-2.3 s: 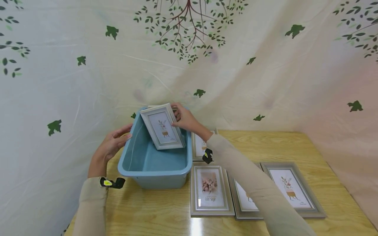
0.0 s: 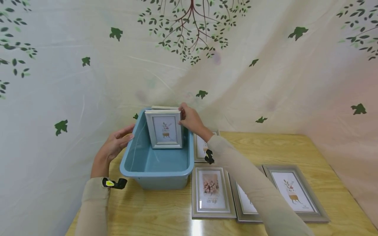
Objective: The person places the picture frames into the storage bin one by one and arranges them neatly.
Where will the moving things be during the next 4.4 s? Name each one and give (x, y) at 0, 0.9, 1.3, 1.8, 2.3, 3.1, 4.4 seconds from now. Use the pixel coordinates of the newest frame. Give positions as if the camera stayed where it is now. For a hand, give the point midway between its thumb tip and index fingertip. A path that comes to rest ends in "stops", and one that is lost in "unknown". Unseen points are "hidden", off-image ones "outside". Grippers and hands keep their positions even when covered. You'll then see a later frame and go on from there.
right hand: (179, 116) (182, 116) (183, 116) (183, 114) (185, 113) (213, 122) (219, 141)

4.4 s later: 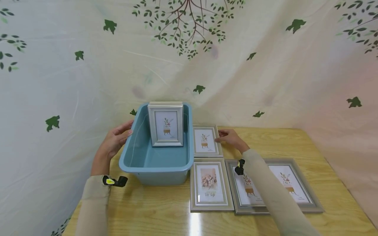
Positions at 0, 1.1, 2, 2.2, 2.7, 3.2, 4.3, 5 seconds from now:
champagne picture frame with plant print: (205, 141) (205, 141) (204, 140) (204, 139) (204, 139) (205, 136) (214, 129) (222, 120)
right hand: (217, 136) (216, 134) (215, 133) (216, 131) (217, 131) (220, 127) (233, 121) (239, 113)

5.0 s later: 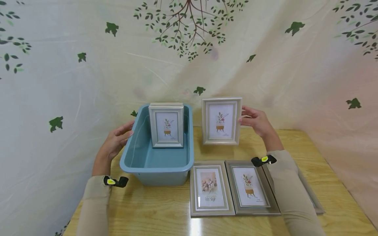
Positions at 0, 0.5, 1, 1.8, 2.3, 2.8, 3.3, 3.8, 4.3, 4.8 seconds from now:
champagne picture frame with plant print: (221, 121) (219, 110) (202, 95) (173, 99) (170, 108) (169, 113) (168, 116) (166, 119) (161, 127) (160, 130)
right hand: (239, 114) (238, 100) (223, 86) (194, 93) (189, 100) (187, 105) (185, 110) (183, 114) (175, 120) (173, 121)

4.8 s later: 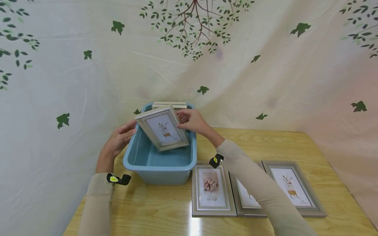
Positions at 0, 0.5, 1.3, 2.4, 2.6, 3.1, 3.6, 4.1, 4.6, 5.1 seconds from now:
champagne picture frame with plant print: (164, 128) (164, 130) (169, 129) (168, 132) (169, 133) (169, 132) (168, 132) (171, 130) stops
right hand: (176, 120) (171, 111) (183, 112) (180, 115) (182, 115) (183, 116) (183, 117) (186, 114) stops

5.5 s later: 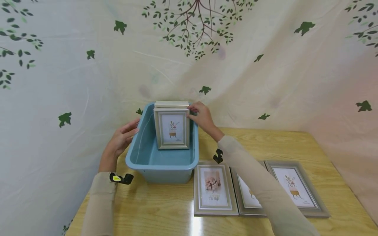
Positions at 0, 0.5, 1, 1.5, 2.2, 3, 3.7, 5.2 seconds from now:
champagne picture frame with pink flower photo: (214, 187) (214, 187) (214, 187) (214, 187) (214, 187) (215, 187) (213, 176) (212, 164)
right hand: (188, 112) (188, 113) (196, 117) (207, 141) (217, 164) (219, 164) (219, 155) (225, 140)

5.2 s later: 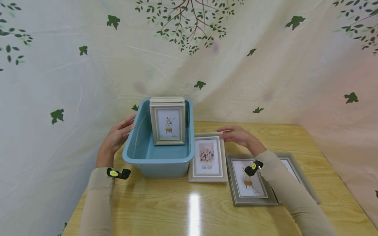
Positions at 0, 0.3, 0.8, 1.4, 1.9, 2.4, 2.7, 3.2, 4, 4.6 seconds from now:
champagne picture frame with pink flower photo: (207, 157) (208, 157) (209, 156) (209, 154) (209, 147) (210, 143) (213, 136) (215, 131) (218, 124) (216, 106)
right hand: (220, 133) (221, 132) (222, 133) (224, 129) (225, 125) (226, 122) (231, 117) (234, 111) (235, 100) (236, 80)

